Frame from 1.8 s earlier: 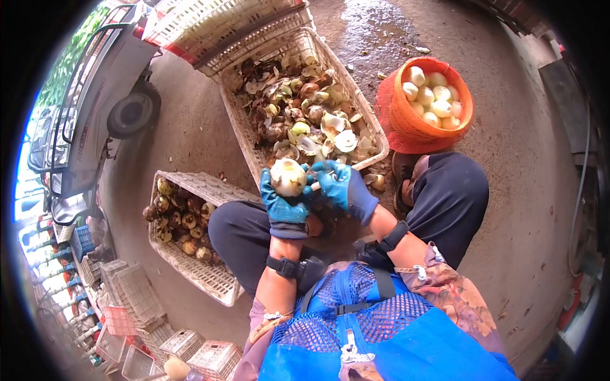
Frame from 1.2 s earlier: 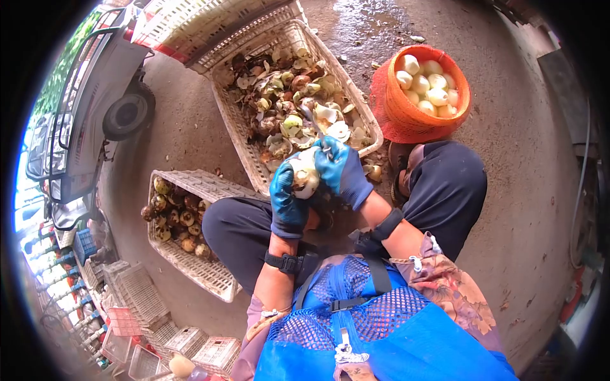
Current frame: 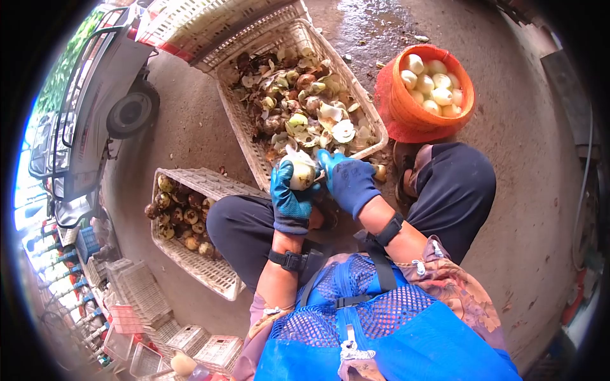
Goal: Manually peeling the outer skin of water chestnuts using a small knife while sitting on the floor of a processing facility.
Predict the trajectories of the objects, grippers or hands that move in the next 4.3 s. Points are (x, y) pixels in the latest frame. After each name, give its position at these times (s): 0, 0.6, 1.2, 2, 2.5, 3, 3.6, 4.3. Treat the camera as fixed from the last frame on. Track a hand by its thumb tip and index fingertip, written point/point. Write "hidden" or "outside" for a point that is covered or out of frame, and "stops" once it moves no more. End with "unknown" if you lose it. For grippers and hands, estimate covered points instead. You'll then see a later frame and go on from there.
small curved knife: (319, 177) (322, 160) (325, 162) (322, 162) (332, 127) (335, 143) (327, 167) (331, 131)
left hand: (286, 165)/(291, 157) (309, 169)/(300, 153) (286, 168)/(286, 152) (295, 167)/(295, 151) (301, 173)/(299, 152) (304, 170)/(302, 150) (294, 173)/(291, 154) (301, 173)/(302, 155)
right hand: (333, 173)/(326, 154) (318, 165)/(320, 151) (339, 169)/(329, 153) (340, 175)/(332, 160) (329, 150)/(325, 139) (329, 148)/(330, 147) (345, 173)/(336, 159) (330, 150)/(327, 150)

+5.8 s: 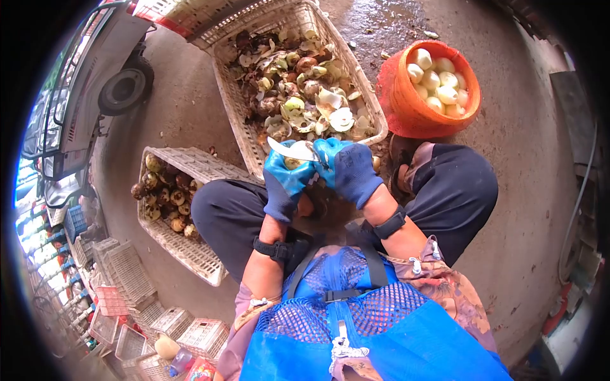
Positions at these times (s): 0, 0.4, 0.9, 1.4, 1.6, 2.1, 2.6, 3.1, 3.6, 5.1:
small curved knife: (299, 154) (325, 120) (332, 126) (334, 131) (315, 132) (325, 146) (339, 121) (325, 144) (320, 142) (318, 141)
round white onion-like bulb: (298, 155) (306, 157) (290, 148) (290, 149) (286, 147) (299, 153) (298, 152) (300, 153) (299, 153) (293, 153)
left hand: (312, 162)/(302, 148) (311, 164)/(303, 143) (286, 159)/(283, 132) (285, 156)/(286, 141) (286, 159)/(289, 156) (305, 169)/(292, 138) (298, 164)/(290, 139) (304, 162)/(295, 141) (298, 162)/(292, 142) (285, 150)/(285, 137)
right hand: (315, 159)/(319, 153) (332, 134)/(335, 130) (322, 139)/(317, 129) (329, 141)/(327, 138) (306, 151)/(300, 143) (316, 163)/(307, 135) (329, 142)/(322, 127) (318, 152)/(313, 143) (316, 152)/(315, 144) (304, 164)/(303, 154)

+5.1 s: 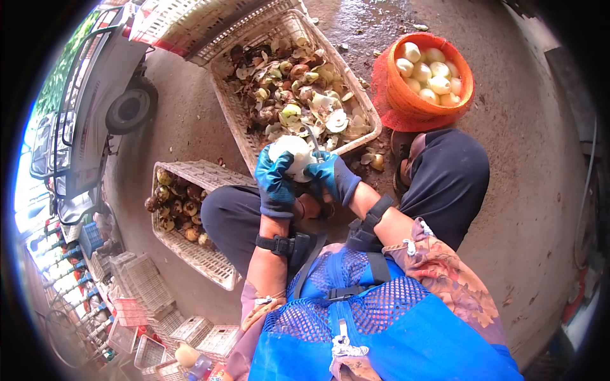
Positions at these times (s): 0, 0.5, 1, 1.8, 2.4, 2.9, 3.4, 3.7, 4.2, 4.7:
small curved knife: (315, 144) (325, 111) (320, 125) (300, 155) (328, 117) (325, 130) (339, 126) (347, 124) (328, 146) (312, 151)
round white onion-like bulb: (291, 157) (271, 154) (290, 156) (289, 165) (269, 159) (302, 161) (318, 160) (316, 161) (302, 163) (300, 166)
left hand: (282, 155)/(281, 143) (255, 160)/(266, 138) (310, 171)/(289, 139) (305, 175)/(278, 152) (255, 172)/(274, 147) (321, 174)/(288, 146) (335, 173)/(289, 137) (326, 180)/(305, 137) (295, 167)/(303, 147) (291, 165)/(297, 149)
right hand: (303, 167)/(301, 157) (314, 135)/(312, 122) (305, 162)/(293, 138) (315, 170)/(315, 164) (321, 144)/(315, 139) (317, 154)/(309, 146) (338, 144)/(314, 144) (339, 152)/(314, 136) (339, 158)/(328, 139) (331, 160)/(331, 151)

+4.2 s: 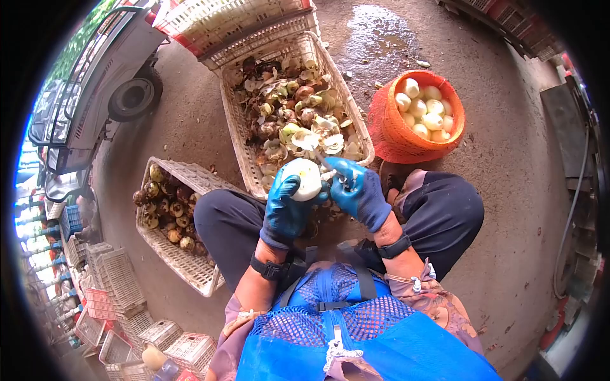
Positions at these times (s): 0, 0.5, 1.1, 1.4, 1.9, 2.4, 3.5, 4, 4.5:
small curved knife: (326, 167) (309, 170) (321, 168) (359, 153) (447, 127) (330, 143) hidden hidden hidden
round white onion-like bulb: (301, 179) (298, 182) (306, 175) (336, 165) (421, 115) hidden hidden hidden hidden
pale onion-like bulb with brown patches: hidden hidden hidden hidden hidden hidden hidden (196, 201) (164, 216)
left hand: (295, 182)/(303, 164) (291, 180)/(297, 166) (294, 173)/(300, 159) (333, 168)/(318, 136) (270, 155)/(280, 137) (165, 255)/(169, 245) (201, 194)/(189, 203) (200, 196)/(189, 204) (161, 222)/(160, 210)
right hand: (335, 179)/(327, 160) (325, 181)/(326, 172) (305, 185)/(299, 164) (342, 173)/(332, 150) (429, 117)/(429, 119) (331, 172)/(328, 155) (329, 185)/(331, 179) (328, 181)/(330, 177) (317, 175)/(319, 164)

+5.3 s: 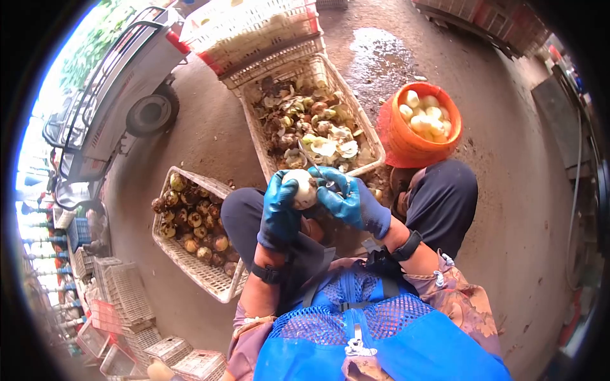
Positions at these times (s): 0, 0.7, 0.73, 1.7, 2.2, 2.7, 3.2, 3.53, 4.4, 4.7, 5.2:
small curved knife: (314, 167) (330, 196) (330, 195) (323, 188) (317, 183) (339, 153) (326, 142) (326, 151) (317, 150) (343, 142) (343, 141)
pale onion-like bulb with brown patches: (299, 189) (302, 180) (302, 180) (304, 184) (299, 177) (300, 171) (316, 175) (318, 174) (305, 173) (308, 168) (320, 159)
left hand: (289, 182)/(297, 172) (288, 176)/(298, 169) (288, 176)/(298, 169) (290, 177)/(298, 172) (287, 173)/(294, 168) (286, 171)/(294, 162) (308, 173)/(313, 164) (313, 171)/(315, 163) (295, 170)/(299, 160) (309, 172)/(303, 153) (317, 174)/(310, 152)
right hand: (321, 192)/(314, 171) (328, 206)/(332, 202) (328, 206)/(332, 202) (337, 197)/(340, 187) (326, 193)/(330, 186) (332, 167)/(331, 168) (324, 161)/(326, 155) (321, 159)/(326, 153) (319, 168)/(320, 169) (335, 155)/(332, 156) (326, 165)/(322, 149)

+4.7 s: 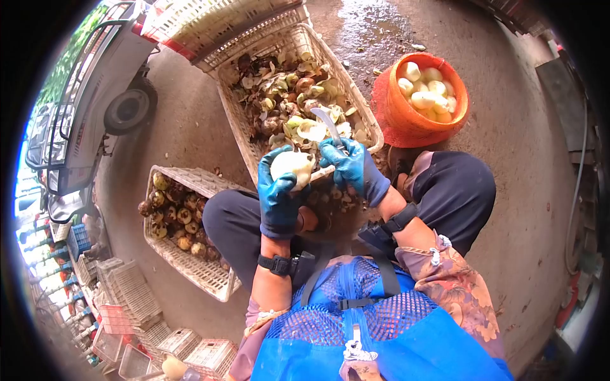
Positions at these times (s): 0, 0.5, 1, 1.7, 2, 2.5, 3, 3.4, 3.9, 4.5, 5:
small curved knife: (333, 130) (333, 133) (317, 173) (302, 184) (305, 185) (301, 184) (303, 174) (304, 171) (295, 178) (307, 176) (302, 183)
pale onion-like bulb with brown patches: (292, 170) (306, 156) (284, 172) (281, 176) (281, 178) (284, 179) (288, 176) (290, 175) (283, 174) stops
left hand: (292, 176)/(285, 149) (304, 175)/(293, 147) (258, 167)/(280, 155) (253, 167)/(273, 160) (253, 166)/(276, 161) (255, 168)/(277, 162) (264, 167)/(276, 162) (272, 167)/(277, 162) (258, 166)/(277, 161) (255, 166)/(280, 159) (252, 166)/(278, 161)
right hand: (324, 148)/(320, 146) (312, 165)/(308, 143) (319, 181)/(317, 158) (321, 196)/(314, 174) (323, 195)/(316, 175) (319, 193)/(316, 179) (317, 181)/(314, 171) (310, 180)/(310, 174) (314, 187)/(312, 178) (312, 184)/(313, 176) (322, 192)/(313, 180)

